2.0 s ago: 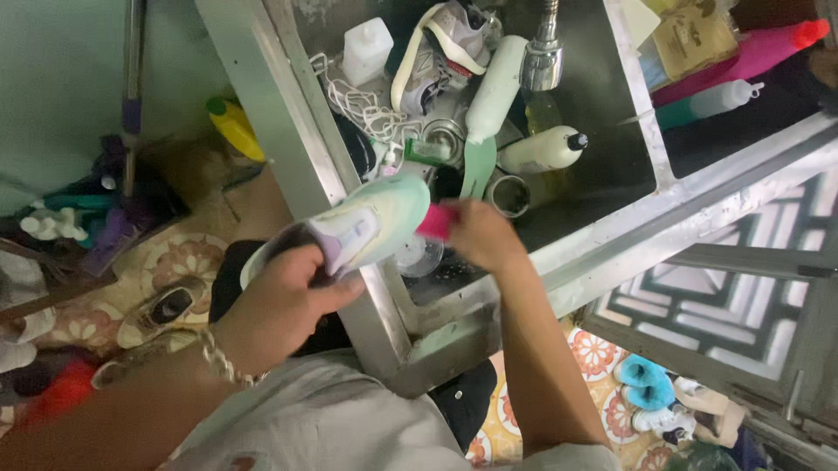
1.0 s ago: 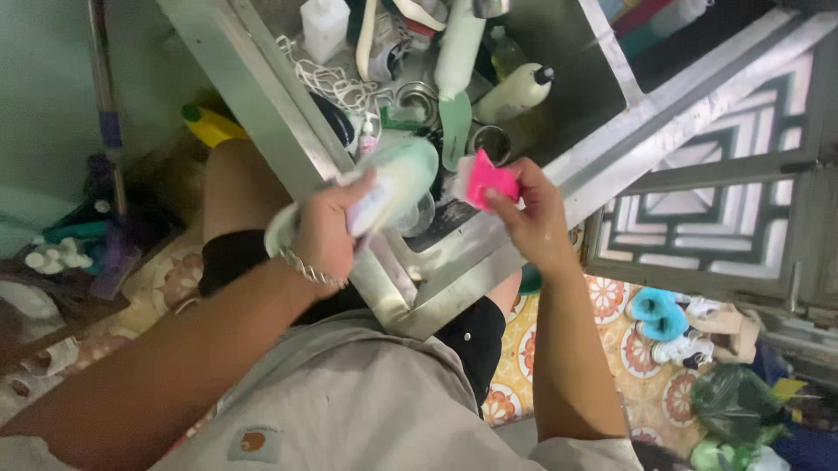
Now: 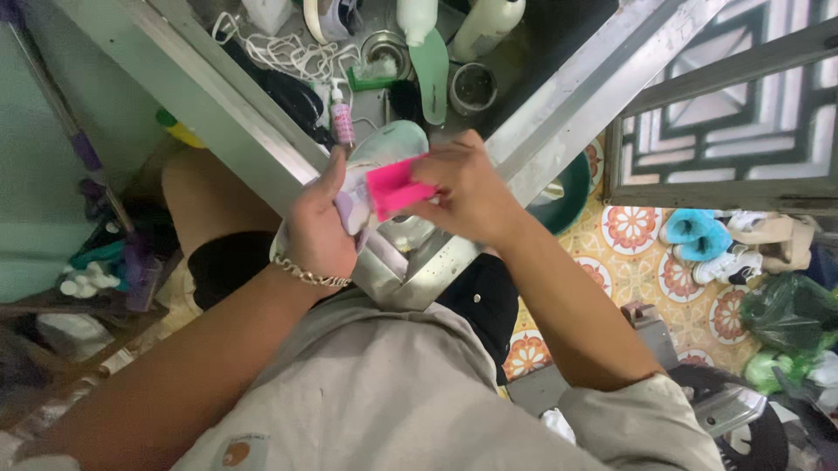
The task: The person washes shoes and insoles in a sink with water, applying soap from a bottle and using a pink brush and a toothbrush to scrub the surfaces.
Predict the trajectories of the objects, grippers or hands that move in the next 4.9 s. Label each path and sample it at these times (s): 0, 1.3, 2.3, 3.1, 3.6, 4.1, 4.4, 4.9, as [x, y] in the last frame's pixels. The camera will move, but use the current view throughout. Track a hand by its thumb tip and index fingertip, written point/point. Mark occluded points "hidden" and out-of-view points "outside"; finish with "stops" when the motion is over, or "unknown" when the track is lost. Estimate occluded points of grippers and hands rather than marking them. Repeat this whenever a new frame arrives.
pink scrub brush: [399, 187] [405, 205] [445, 131] [398, 166] [402, 149] [437, 103] [407, 126] [439, 114]
left hand: [345, 137]/[376, 142] [327, 151]/[349, 155] [321, 142]/[357, 168] [313, 141]/[385, 152] [307, 136]/[382, 141] [308, 135]/[384, 142] [308, 135]/[381, 155] [310, 136]/[388, 151]
right hand: [394, 200]/[423, 186] [410, 222]/[425, 209] [428, 152]/[451, 155] [390, 191]/[419, 172] [398, 181]/[418, 154] [425, 140]/[444, 112] [399, 164]/[424, 138] [424, 148]/[458, 125]

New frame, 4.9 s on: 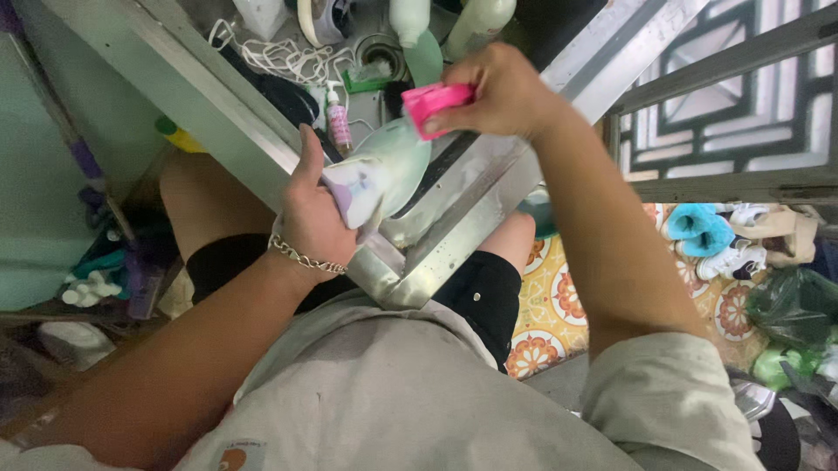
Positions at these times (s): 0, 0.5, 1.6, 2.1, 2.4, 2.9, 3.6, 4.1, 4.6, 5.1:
mint and white sneaker: [372, 179] [351, 215] [375, 198] [384, 198] [393, 184] [387, 189] [378, 184] [378, 179] [380, 163] [339, 101]
pink scrub brush: [436, 107] [413, 181] [425, 195] [434, 168] [373, 222] [411, 171] [413, 186] [483, 130] [452, 116] [415, 134]
left hand: [307, 130]/[386, 146] [372, 189]/[394, 237] [438, 249]/[428, 233] [462, 253]/[429, 264] [451, 265]/[438, 241] [464, 236]/[443, 214] [458, 244]/[438, 208] [452, 231]/[433, 184] [413, 197]/[406, 161] [307, 110]/[333, 83]
right hand: [421, 142]/[455, 119] [408, 203]/[436, 183] [414, 209]/[452, 209] [421, 194]/[442, 176] [364, 230]/[387, 207] [398, 190]/[420, 176] [412, 188]/[446, 190] [469, 141]/[495, 156] [440, 125]/[467, 147] [384, 140]/[392, 122]

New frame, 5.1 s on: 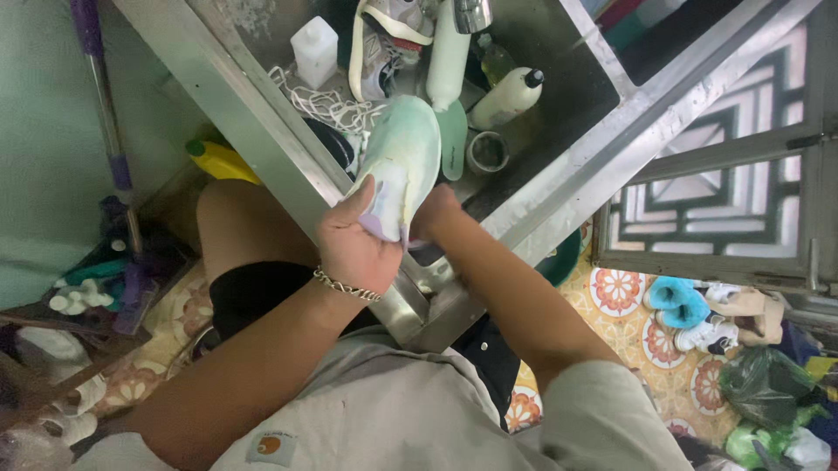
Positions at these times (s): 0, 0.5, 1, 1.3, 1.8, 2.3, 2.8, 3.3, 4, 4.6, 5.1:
mint and white sneaker: [397, 170] [359, 173] [379, 190] [373, 200] [406, 209] [415, 208] [464, 216] [441, 212] [422, 209] [373, 163] [340, 201]
pink scrub brush: [451, 201] [417, 203] [448, 216] [455, 227] [480, 239] [489, 245] [491, 249] [507, 242] [432, 261] [415, 157] [401, 156]
left hand: [372, 176]/[391, 154] [295, 165]/[344, 145] [417, 228]/[392, 204] [413, 282]/[369, 278] [446, 281]/[420, 271] [465, 271]/[448, 241] [465, 239]/[465, 229] [422, 224]/[427, 225] [387, 228]/[394, 223] [410, 238]/[385, 220] [373, 299]/[379, 268]
right hand: [411, 196]/[419, 181] [425, 211]/[429, 211] [438, 228]/[462, 234] [441, 233]/[461, 235] [448, 245]/[478, 255] [464, 249]/[488, 265] [475, 245]/[492, 269] [481, 244]/[500, 263] [433, 261]/[450, 266] [427, 156]/[428, 162] [433, 166]/[446, 159]

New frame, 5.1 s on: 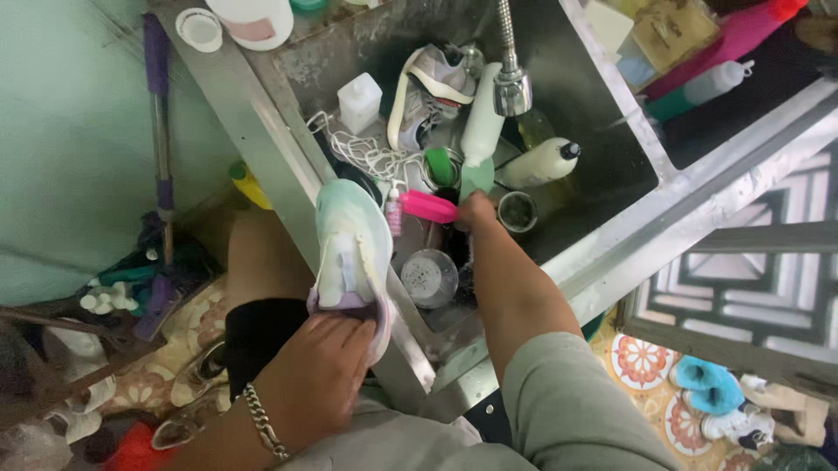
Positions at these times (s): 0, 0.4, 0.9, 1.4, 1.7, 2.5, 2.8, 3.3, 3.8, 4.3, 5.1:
mint and white sneaker: [351, 259] [355, 269] [365, 291] [358, 290] [339, 274] [371, 263] [389, 268] [437, 238] [476, 164] [488, 154] [527, 127]
green insole: [477, 181] [475, 214] [443, 266] [400, 364] [384, 336] hidden hidden [445, 258] [459, 182] [463, 180] hidden
left hand: [371, 365]/[382, 332] [363, 322]/[363, 330] [372, 276]/[368, 270] [387, 279]/[370, 285] [398, 290]/[386, 288] [385, 281]/[376, 280] [393, 274]/[384, 274] [466, 222]/[469, 222] outside [451, 88]/[449, 79] [458, 149]/[464, 145]
right hand: [455, 215]/[469, 209] [483, 205]/[479, 194] [464, 300]/[481, 262] [443, 386]/[438, 372] [387, 353]/[394, 350] [371, 304]/[373, 307] [407, 294]/[405, 298] [467, 192]/[445, 196] [499, 132]/[508, 125] [510, 123]/[529, 117] [558, 125]/[561, 127]

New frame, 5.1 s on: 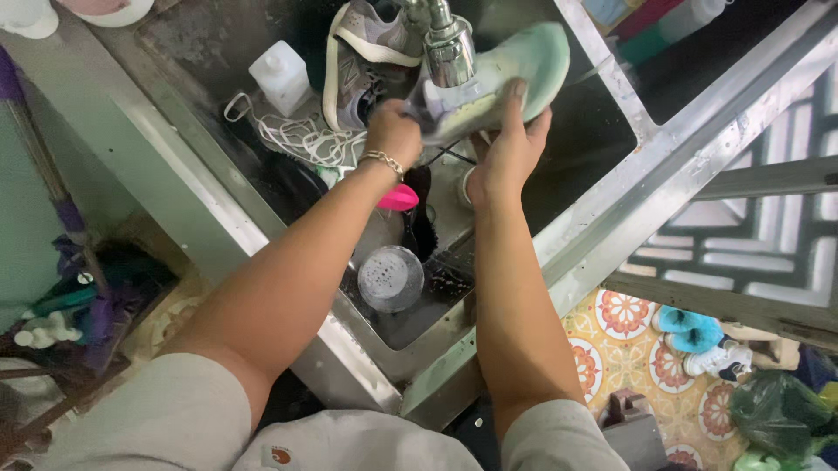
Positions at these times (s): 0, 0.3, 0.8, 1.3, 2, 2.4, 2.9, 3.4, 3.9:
mint and white sneaker: [484, 89] [444, 100] [363, 178] [367, 248] [394, 269] [389, 275] [387, 274] [380, 276] [394, 142]
pink scrub brush: [397, 198] [397, 198] [428, 187] [460, 176] [465, 171] [454, 183] [465, 171] [463, 222] [395, 279]
left hand: [409, 122]/[417, 116] [384, 65]/[385, 60] [361, 111]/[365, 96] [405, 103]/[406, 152] [413, 180]/[402, 196] [414, 188]/[402, 198] [413, 188]/[404, 199] [414, 180]/[406, 199] [408, 144]/[413, 178]
right hand: [519, 85]/[523, 87] [453, 134]/[441, 121] [388, 188]/[394, 181] [434, 171]/[491, 145] [468, 137]/[494, 143] [457, 143]/[478, 152] [470, 134]/[491, 141] [470, 195]/[486, 177] [394, 285]/[393, 262]

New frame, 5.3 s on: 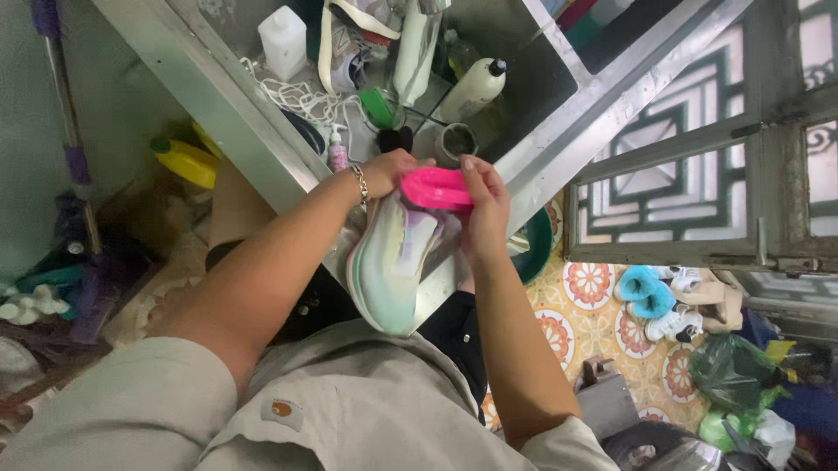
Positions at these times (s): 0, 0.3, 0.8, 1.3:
pink scrub brush: [439, 190] [454, 185] [441, 193] [487, 166]
left hand: [434, 169]/[426, 192] [439, 175]/[422, 194] [436, 183]/[421, 201] [429, 189]/[427, 198]
right hand: [468, 162]/[464, 161] [475, 149]/[476, 161] [464, 158]/[462, 171] [509, 140]/[506, 157]

